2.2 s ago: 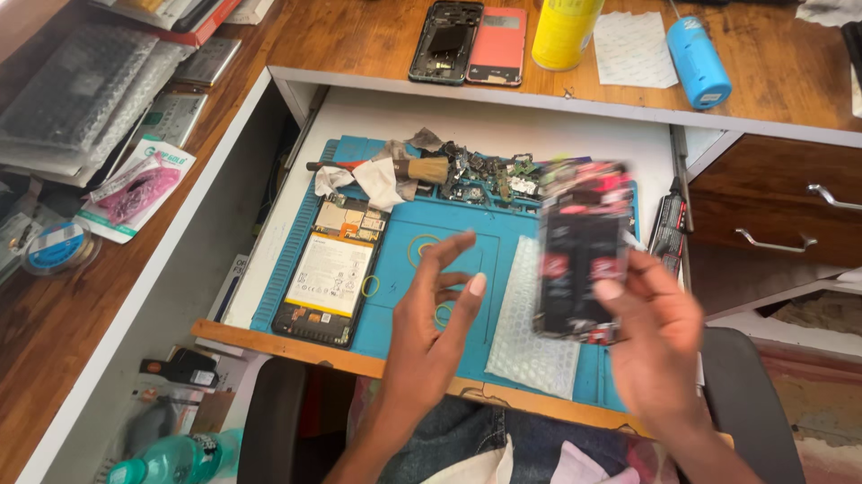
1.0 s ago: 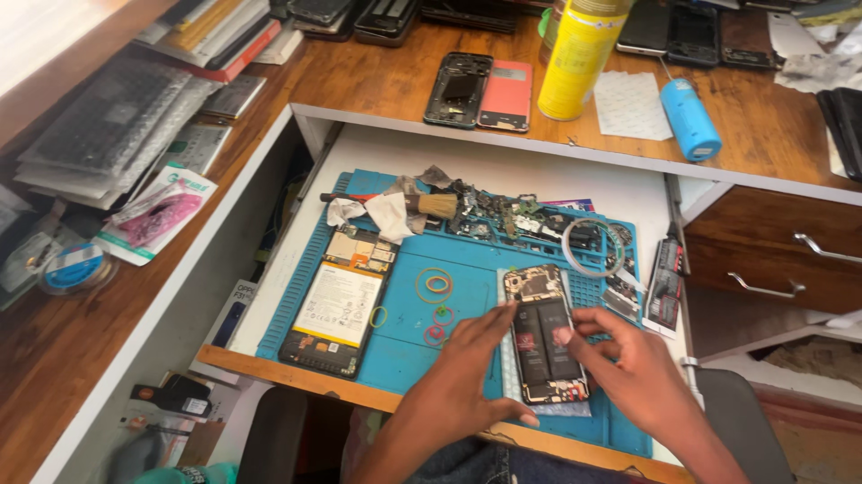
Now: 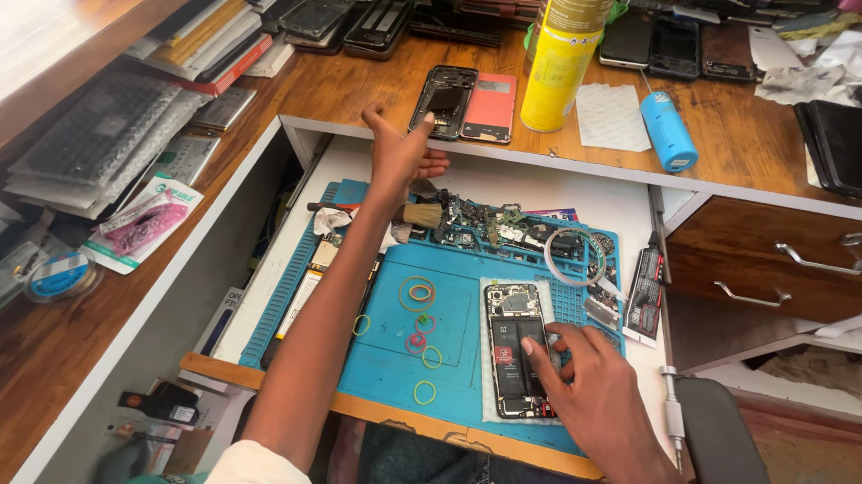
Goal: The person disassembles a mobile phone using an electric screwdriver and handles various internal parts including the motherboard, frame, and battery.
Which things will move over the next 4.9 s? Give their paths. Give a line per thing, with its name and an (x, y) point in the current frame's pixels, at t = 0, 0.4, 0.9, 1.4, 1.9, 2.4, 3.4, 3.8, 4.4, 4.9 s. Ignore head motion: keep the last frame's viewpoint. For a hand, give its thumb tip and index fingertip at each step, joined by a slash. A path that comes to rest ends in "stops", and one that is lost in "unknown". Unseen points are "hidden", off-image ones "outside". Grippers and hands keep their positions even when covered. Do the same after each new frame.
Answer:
opened phone with black and red dual battery: (520, 351) (522, 350) (523, 354) (522, 351) (525, 350) (521, 347) (515, 324) stops
black phone midframe: (443, 102) (436, 114) (421, 143) (413, 305) (415, 321) (418, 306) (421, 308) (390, 282) (366, 273) (375, 266)
left hand: (430, 115)/(384, 104) (421, 126)/(391, 112) (403, 171)/(392, 148) (410, 340)/(382, 297) (437, 355)/(383, 314) (452, 344)/(404, 291) (438, 322)/(407, 280) (390, 288)/(392, 268) (354, 275)/(363, 255) (356, 268)/(374, 239)
right hand: (525, 348)/(548, 329) (525, 348)/(545, 329) (526, 351)/(549, 332) (527, 347)/(548, 333) (528, 345)/(551, 333) (525, 343)/(548, 327) (464, 380)/(454, 326) (461, 381)/(451, 322) (461, 378)/(453, 324) (461, 374)/(458, 318)

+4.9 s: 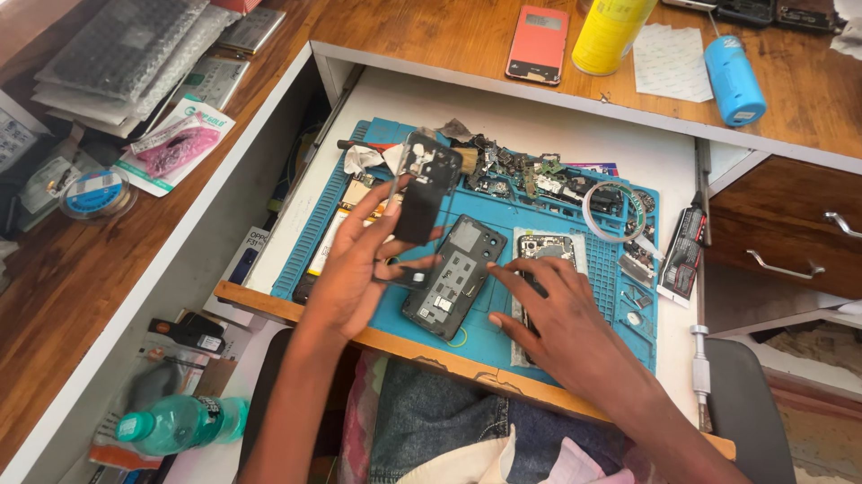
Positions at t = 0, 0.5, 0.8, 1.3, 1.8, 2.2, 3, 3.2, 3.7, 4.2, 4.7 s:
black phone midframe: (419, 204) (463, 219) (467, 247) (473, 259) (468, 243) (470, 246) (465, 245) (463, 245) (469, 249) (474, 250) (479, 256)
blue electric screwdriver: (734, 81) (734, 81) (734, 81) (734, 81) (744, 80) (785, 105) (534, 415) (539, 415) (518, 410) (512, 399) (514, 397)
left hand: (395, 207)/(412, 179) (438, 205)/(448, 176) (447, 220)/(452, 189) (448, 237)/(466, 212) (416, 217)/(479, 209) (421, 227)/(479, 209) (422, 228)/(477, 210) (421, 230)/(473, 209) (431, 230)/(482, 215) (437, 235)/(490, 219) (445, 235)/(498, 217)
right hand: (493, 325)/(493, 268) (575, 264)/(580, 239) (533, 373)/(550, 278) (535, 373)/(545, 291) (733, 67)/(769, 58) (747, 52)/(752, 52) (534, 420)/(514, 390) (536, 425)/(517, 393) (511, 419)/(497, 378) (497, 402)/(495, 368) (506, 404)/(500, 366)

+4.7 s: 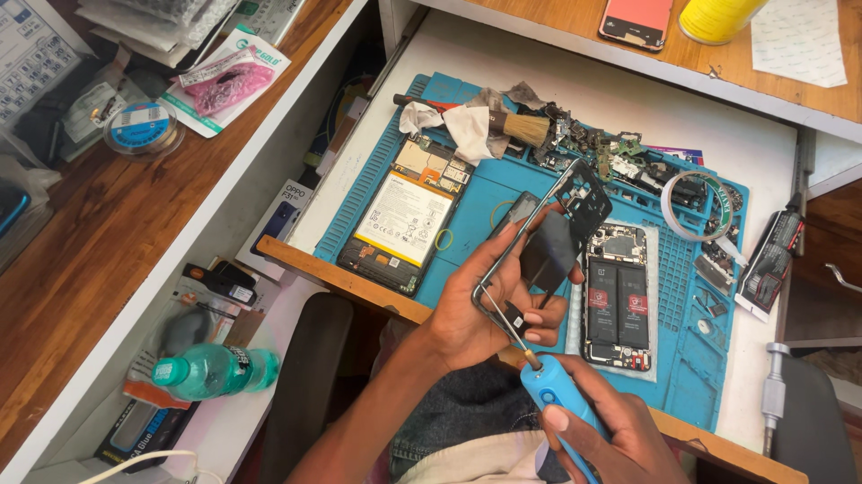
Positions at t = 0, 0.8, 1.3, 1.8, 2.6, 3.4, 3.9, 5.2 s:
black phone midframe: (544, 250) (543, 253) (542, 255) (549, 258) (547, 256) (544, 254) (546, 257) (558, 291)
blue electric screwdriver: (564, 407) (586, 402) (599, 390) (616, 374) (610, 378) (617, 378) (630, 363) (677, 339)
left hand: (510, 223)/(569, 208) (501, 220)/(571, 212) (494, 224)/(561, 213) (490, 224)/(572, 218) (487, 223)/(567, 215) (496, 224)/(565, 213) (512, 232)/(573, 218) (528, 281)/(578, 225)
right hand: (549, 410)/(539, 364) (570, 415)/(558, 361) (587, 391)/(577, 354) (596, 383)/(597, 340) (588, 389)/(582, 343) (595, 393)/(589, 351) (608, 375)/(605, 331) (648, 339)/(642, 300)

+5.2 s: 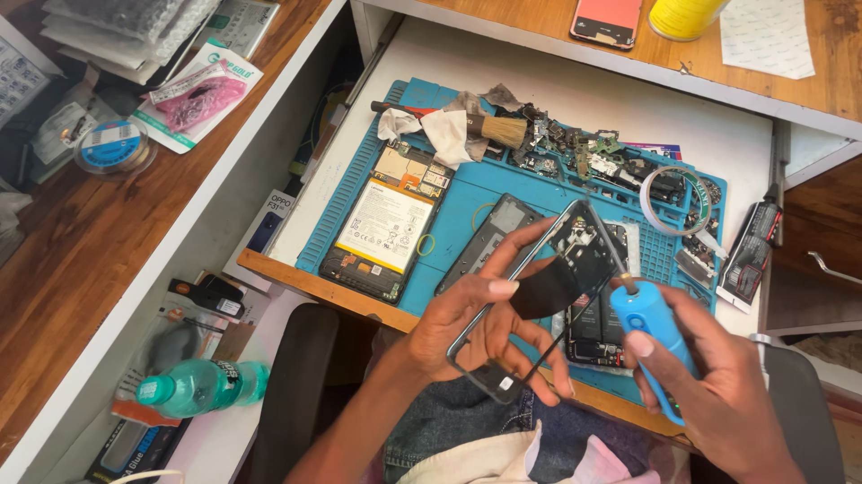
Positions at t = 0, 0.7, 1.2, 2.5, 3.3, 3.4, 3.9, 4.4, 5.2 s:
black phone midframe: (539, 293) (543, 296) (540, 296) (506, 272) (508, 273) (509, 272) (508, 271) (505, 271) (496, 269)
left hand: (507, 285)/(558, 226) (502, 297)/(557, 243) (502, 327)/(555, 239) (465, 291)/(523, 202) (471, 308)/(522, 203) (471, 307)/(521, 205) (470, 307)/(521, 205) (469, 304)/(524, 202) (456, 289)/(509, 191)
right hand: (634, 337)/(628, 297) (625, 345)/(625, 307) (650, 329)/(642, 295) (634, 355)/(631, 307) (636, 348)/(636, 301) (636, 347)/(636, 299) (635, 343)/(634, 301) (640, 338)/(638, 298) (633, 360)/(628, 307)

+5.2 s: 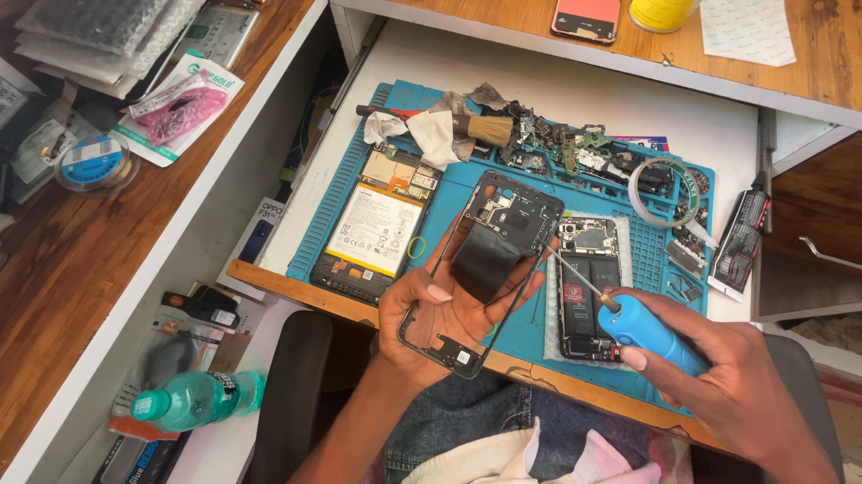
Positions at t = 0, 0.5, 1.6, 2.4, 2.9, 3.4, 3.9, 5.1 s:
black phone midframe: (483, 269) (486, 268) (488, 270) (484, 269) (488, 274) (479, 262) (482, 258) (461, 239)
blue electric screwdriver: (649, 339) (646, 336) (659, 327) (653, 337) (660, 323) (666, 329) (632, 355) (634, 367)
left hand: (443, 290)/(494, 190) (447, 290)/(497, 193) (449, 291)/(502, 193) (443, 289)/(497, 193) (447, 292)/(501, 194) (459, 276)/(486, 187) (494, 281)/(502, 206) (482, 260)/(489, 205)
right hand: (627, 354)/(620, 301) (622, 351)/(624, 300) (633, 335)/(634, 285) (623, 348)/(625, 301) (634, 338)/(638, 289) (643, 336)/(636, 292) (611, 377)/(608, 319) (618, 369)/(610, 320)

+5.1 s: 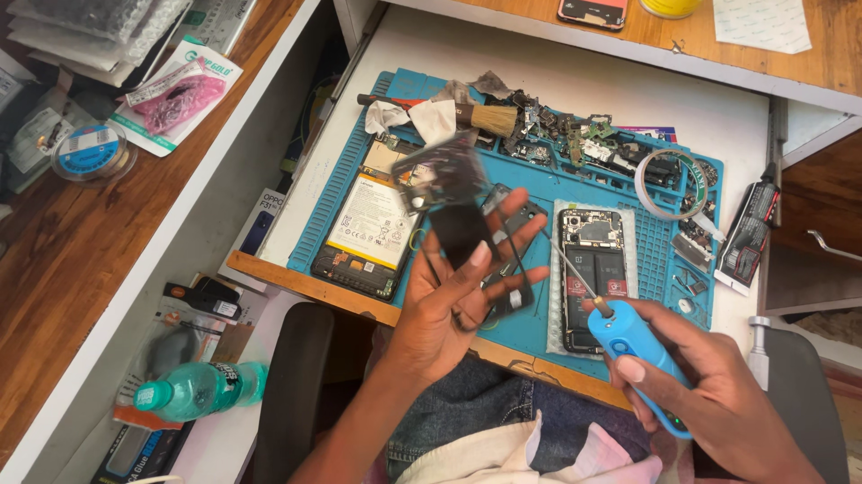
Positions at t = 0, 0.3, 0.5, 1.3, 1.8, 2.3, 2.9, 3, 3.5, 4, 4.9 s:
black phone midframe: (465, 231) (454, 228) (442, 227) (423, 248) (415, 254) (410, 258) (404, 283) (405, 287) (403, 290) (406, 310) (407, 310)
blue electric screwdriver: (638, 362) (613, 377) (619, 391) (575, 405) (574, 407) (576, 408) (540, 410) (538, 407) (532, 415) (527, 407) (582, 418)
left hand: (486, 253)/(493, 197) (520, 297)/(467, 187) (513, 292)/(485, 189) (514, 287)/(474, 209) (511, 286)/(465, 220) (474, 264)/(467, 206) (518, 286)/(510, 215) (520, 286)/(516, 218) (514, 281)/(513, 218) (514, 285)/(513, 224) (507, 287)/(507, 227)
right hand: (622, 364)/(614, 314) (597, 376)/(590, 333) (605, 387)/(594, 341) (563, 398)/(555, 359) (554, 394)/(551, 353) (564, 400)/(550, 357) (524, 398)/(513, 349) (526, 394)/(515, 346) (520, 397)/(511, 354) (519, 389)/(509, 339) (575, 405)/(550, 370)

